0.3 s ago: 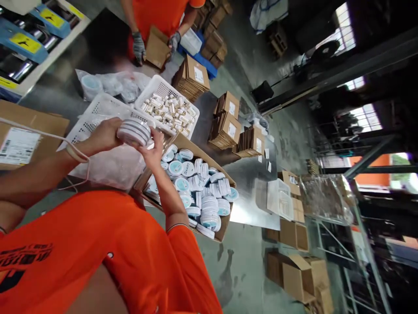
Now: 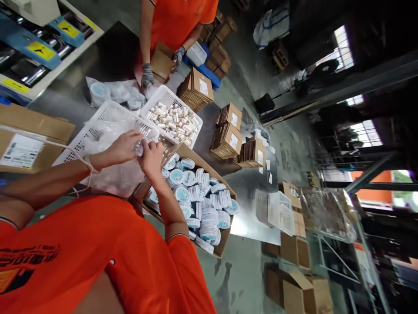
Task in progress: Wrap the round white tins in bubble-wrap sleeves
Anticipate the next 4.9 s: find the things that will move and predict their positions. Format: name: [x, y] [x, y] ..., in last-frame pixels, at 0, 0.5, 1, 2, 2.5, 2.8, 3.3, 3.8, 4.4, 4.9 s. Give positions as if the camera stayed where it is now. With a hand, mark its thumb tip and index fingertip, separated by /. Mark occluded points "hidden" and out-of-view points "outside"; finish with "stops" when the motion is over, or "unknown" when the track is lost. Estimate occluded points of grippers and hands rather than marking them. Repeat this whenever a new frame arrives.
stack of round white tins: [142, 145] [136, 93] [137, 94] hidden hidden hidden hidden hidden hidden hidden
bubble-wrap sleeve: [144, 140] [136, 85] [137, 89] hidden hidden hidden hidden hidden hidden hidden
stack of round white tins: hidden hidden hidden hidden hidden [217, 182] [209, 179] [150, 150] [138, 110] [154, 78]
bubble-wrap sleeve: hidden hidden hidden [135, 154] [138, 154] [140, 155] [142, 155] [145, 147] [138, 108] [151, 77]
left hand: [133, 151]/[143, 137] [136, 74]/[137, 64] [133, 97]/[134, 91] [133, 145]/[137, 134] unknown
right hand: [138, 152]/[142, 140] [155, 151]/[155, 147] [154, 151]/[153, 151] [160, 159]/[161, 159] [179, 171]/[182, 170] [216, 178]/[210, 180] [210, 174]/[209, 178] [142, 155]/[158, 143] [161, 152]/[165, 145] [156, 160]/[155, 158]

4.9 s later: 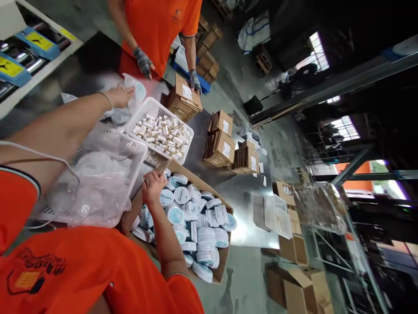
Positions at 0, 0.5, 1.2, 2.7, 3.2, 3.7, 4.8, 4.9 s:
stack of round white tins: [137, 92] [131, 108] hidden hidden hidden hidden hidden hidden
bubble-wrap sleeve: [133, 92] [131, 106] hidden hidden hidden hidden hidden hidden
stack of round white tins: hidden hidden hidden [174, 208] [180, 198] [128, 175] [128, 167] [129, 162]
bubble-wrap sleeve: hidden hidden [108, 160] hidden [113, 179] [114, 177] [127, 162] [131, 155]
left hand: [128, 102]/[135, 92] [116, 139]/[115, 138] [98, 155]/[90, 143] unknown
right hand: [144, 179]/[143, 177] [143, 178]/[141, 177] [129, 172]/[137, 162] [178, 206]/[178, 208] [160, 215]/[169, 204] [123, 192]/[144, 170] [124, 177]/[126, 162] [124, 173]/[123, 162]

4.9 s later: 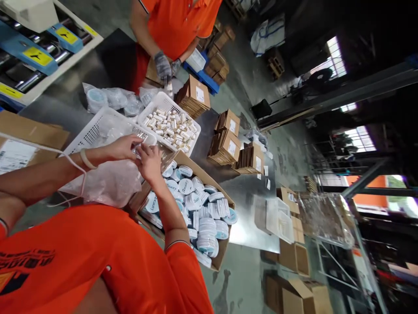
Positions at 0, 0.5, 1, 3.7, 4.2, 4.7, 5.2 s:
stack of round white tins: [141, 148] [140, 122] hidden hidden hidden hidden hidden
bubble-wrap sleeve: [144, 142] [138, 122] hidden hidden hidden hidden hidden
bubble-wrap sleeve: hidden hidden hidden hidden [143, 178] [141, 170] [146, 157]
left hand: [138, 158]/[143, 145] [132, 120]/[141, 111] unknown
right hand: [136, 158]/[136, 148] [153, 144]/[156, 138] [153, 162]/[151, 161] unknown

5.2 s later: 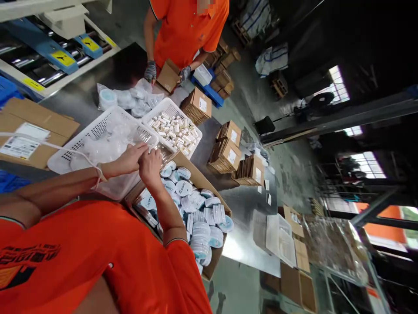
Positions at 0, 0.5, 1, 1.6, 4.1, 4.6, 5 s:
stack of round white tins: [146, 153] [117, 93] [112, 95] hidden hidden hidden hidden
bubble-wrap sleeve: [146, 147] [117, 83] [115, 87] [120, 87] hidden hidden hidden
stack of round white tins: hidden hidden hidden hidden [159, 158] [147, 140] [145, 117]
bubble-wrap sleeve: hidden hidden hidden hidden [138, 160] [148, 141] [146, 117]
left hand: [140, 163]/[150, 149] [120, 80]/[119, 67] [114, 90]/[115, 84] [134, 143]/[131, 142] [133, 159]/[136, 149] [138, 147]/[150, 135] unknown
right hand: [145, 157]/[146, 149] [157, 164]/[157, 160] [155, 164]/[154, 162] [149, 159]/[153, 152] [154, 162]/[165, 152] [148, 157]/[155, 147] [156, 167]/[154, 162]

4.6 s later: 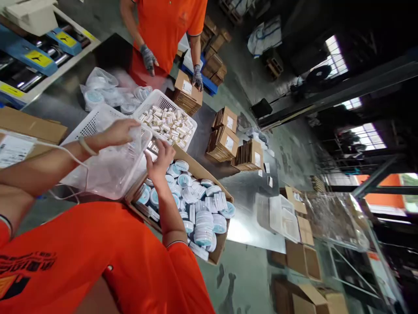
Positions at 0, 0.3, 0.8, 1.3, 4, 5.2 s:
stack of round white tins: [138, 134] [133, 111] [128, 84] [128, 84] hidden hidden
bubble-wrap sleeve: [139, 135] [134, 111] [129, 82] [129, 82] hidden hidden
bubble-wrap sleeve: hidden hidden hidden [131, 136] [134, 150] hidden
right hand: [142, 152]/[149, 141] [152, 162]/[150, 157] [152, 162]/[148, 159] [143, 153]/[154, 141] [140, 156]/[146, 147] [148, 159]/[150, 154]

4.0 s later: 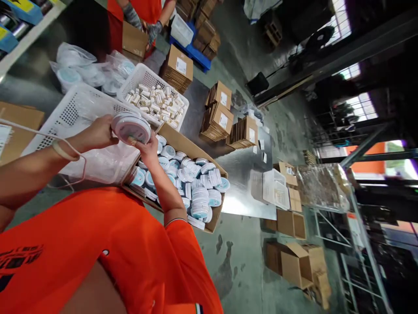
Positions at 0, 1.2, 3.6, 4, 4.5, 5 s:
stack of round white tins: hidden hidden [189, 168] [179, 161] [130, 140] [118, 121]
bubble-wrap sleeve: hidden hidden [112, 139] [114, 138] [111, 139] [106, 127]
right hand: [128, 138]/[134, 129] [139, 143]/[141, 137] [181, 176]/[187, 167] [174, 164]/[180, 157] [136, 143]/[140, 131] [118, 130]/[133, 115]

